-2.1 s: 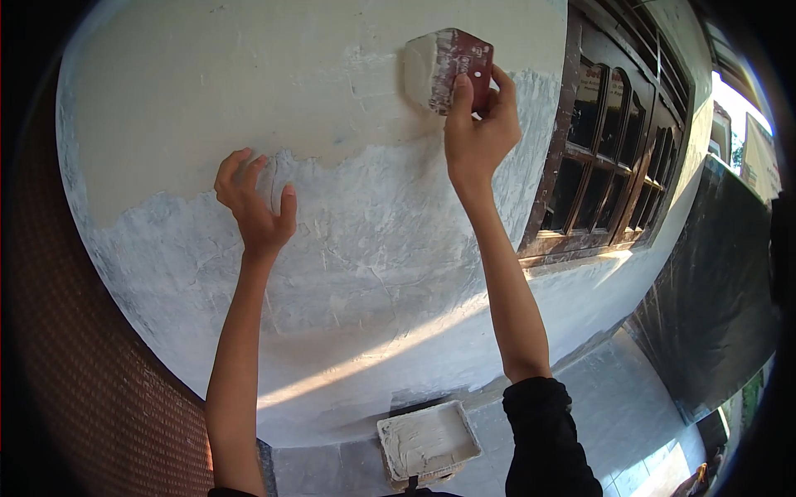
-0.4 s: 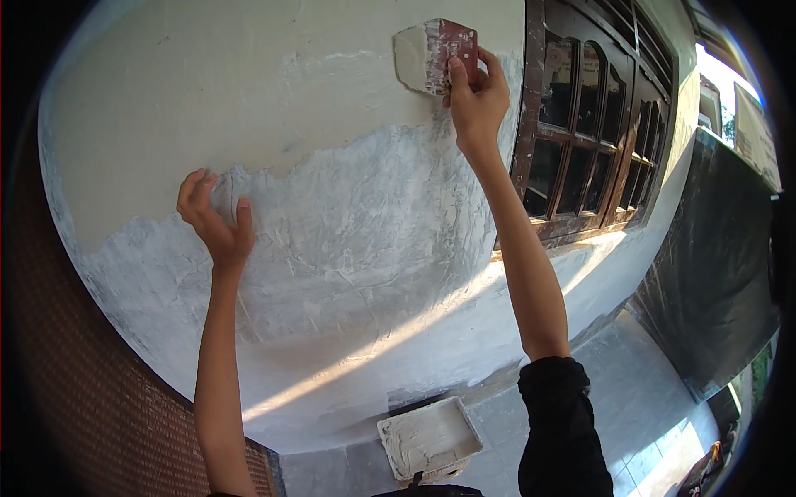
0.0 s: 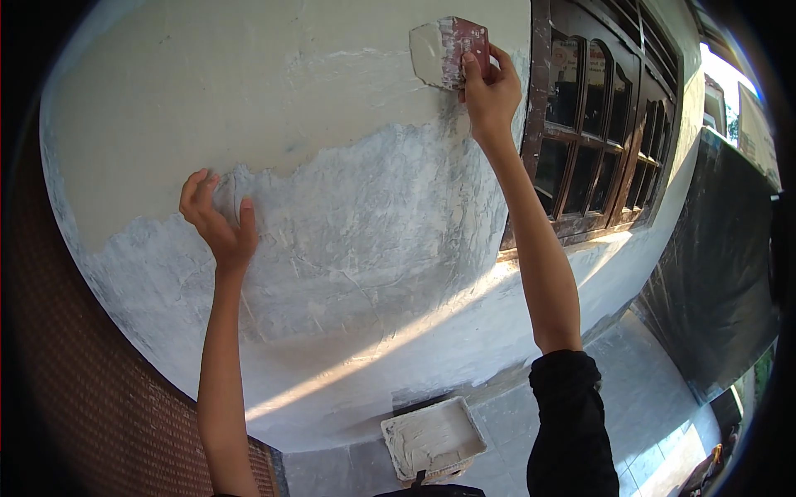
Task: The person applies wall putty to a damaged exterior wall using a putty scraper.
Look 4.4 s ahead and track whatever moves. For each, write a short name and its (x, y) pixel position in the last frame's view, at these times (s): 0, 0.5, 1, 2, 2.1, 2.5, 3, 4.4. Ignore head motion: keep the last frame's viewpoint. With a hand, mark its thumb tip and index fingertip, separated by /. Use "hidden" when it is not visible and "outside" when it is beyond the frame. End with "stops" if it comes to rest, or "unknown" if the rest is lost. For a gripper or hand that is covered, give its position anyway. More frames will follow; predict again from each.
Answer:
red putty scraper: (449, 53) (487, 46) (483, 43) (433, 47) (481, 49) (491, 57) (432, 55) (489, 70)
right hand: (465, 57)/(478, 48) (495, 51)/(509, 46) (490, 49)/(503, 44) (436, 50)/(453, 43) (489, 52)/(506, 53) (495, 59)/(509, 58) (445, 59)/(459, 50) (497, 73)/(514, 70)

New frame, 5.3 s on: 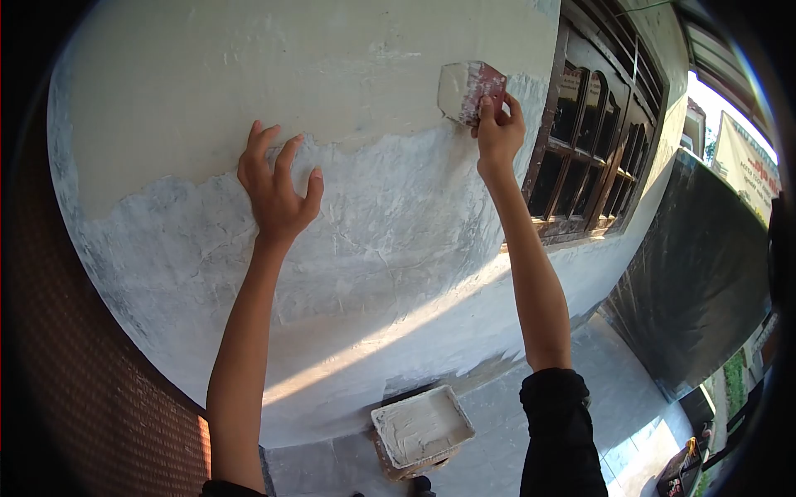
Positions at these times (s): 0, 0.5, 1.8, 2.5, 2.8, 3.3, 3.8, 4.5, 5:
red putty scraper: (471, 93) (465, 104) (506, 108) (504, 301) (480, 373) (460, 425) (453, 431) stops
right hand: (483, 97)/(492, 93) (476, 111)/(486, 103) (515, 113)/(524, 110) (518, 304)/(520, 293) (488, 372)/(490, 363) (466, 421)/(462, 416) (457, 428)/(454, 426) stops

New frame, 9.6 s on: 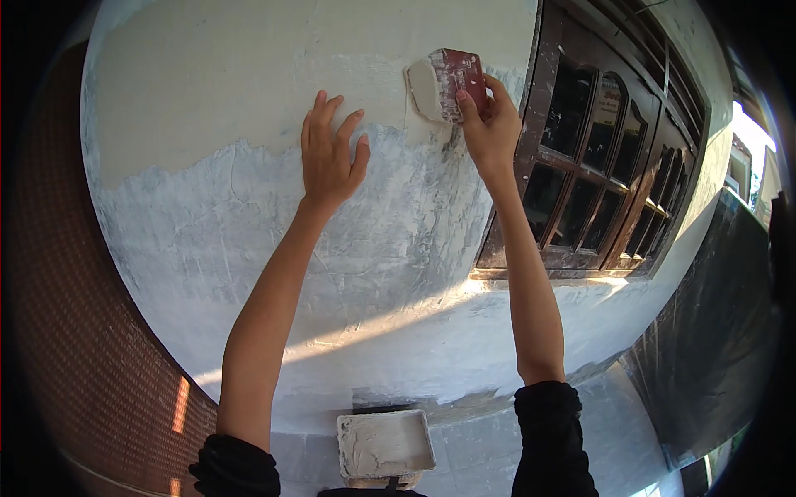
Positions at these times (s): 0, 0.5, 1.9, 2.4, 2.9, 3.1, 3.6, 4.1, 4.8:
red putty scraper: (448, 86) (450, 67) (441, 81) (508, 91) (434, 108) (514, 113) (480, 100) (483, 94) (498, 82)
left hand: (362, 136)/(360, 111) (360, 140)/(355, 115) (357, 143)/(349, 118) stops
right hand: (460, 93)/(474, 78) (467, 75)/(484, 62) (452, 89)/(468, 79) (508, 96)/(520, 90) (445, 120)/(459, 108) (515, 120)/(528, 113) (493, 110)/(516, 93) (497, 103)/(514, 88) (512, 91)/(530, 78)

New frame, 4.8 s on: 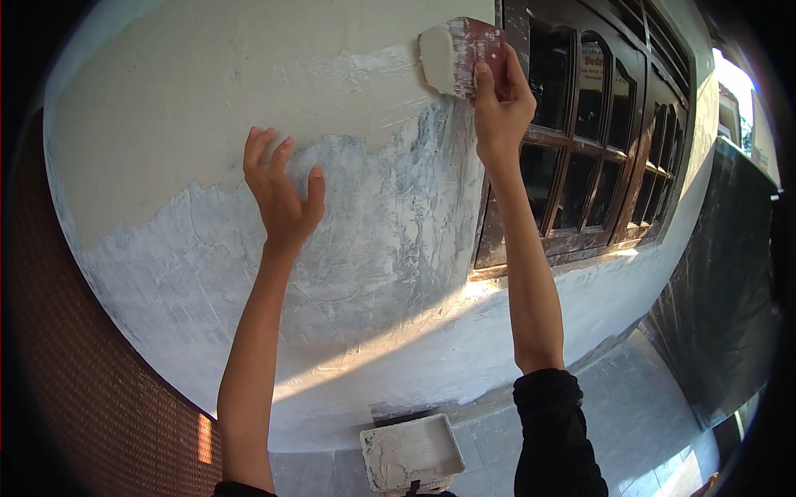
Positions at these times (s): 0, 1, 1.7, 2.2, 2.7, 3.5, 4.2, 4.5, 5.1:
red putty scraper: (461, 58) (386, 74) (459, 60) (502, 49) (430, 47) (466, 76) (508, 91) (383, 98) (507, 95)
right hand: (480, 66)/(499, 47) (405, 78)/(426, 51) (475, 67)/(495, 49) (510, 57)/(526, 41) (449, 54)/(465, 35) (482, 83)/(499, 68) (509, 97)/(527, 84) (410, 102)/(431, 76) (510, 103)/(528, 90)

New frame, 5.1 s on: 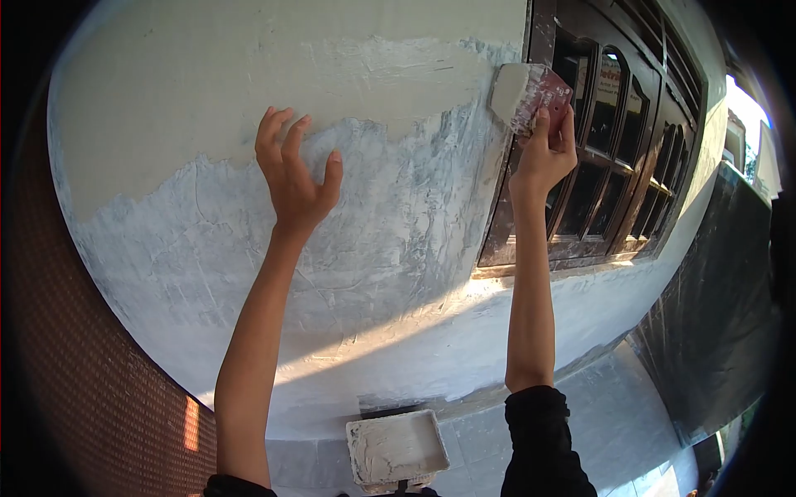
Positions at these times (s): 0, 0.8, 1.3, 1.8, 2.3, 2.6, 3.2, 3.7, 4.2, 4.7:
red putty scraper: (531, 99) (494, 105) (539, 76) (458, 61) (529, 69) (383, 66) (405, 58) (423, 83) (385, 71) (434, 86)
right hand: (533, 108)/(551, 97) (510, 114)/(526, 101) (544, 85)/(556, 74) (481, 69)/(495, 53) (539, 73)/(558, 66) (403, 69)/(420, 47) (433, 62)/(450, 42) (447, 90)/(466, 71) (405, 78)/(424, 56) (455, 99)/(472, 79)

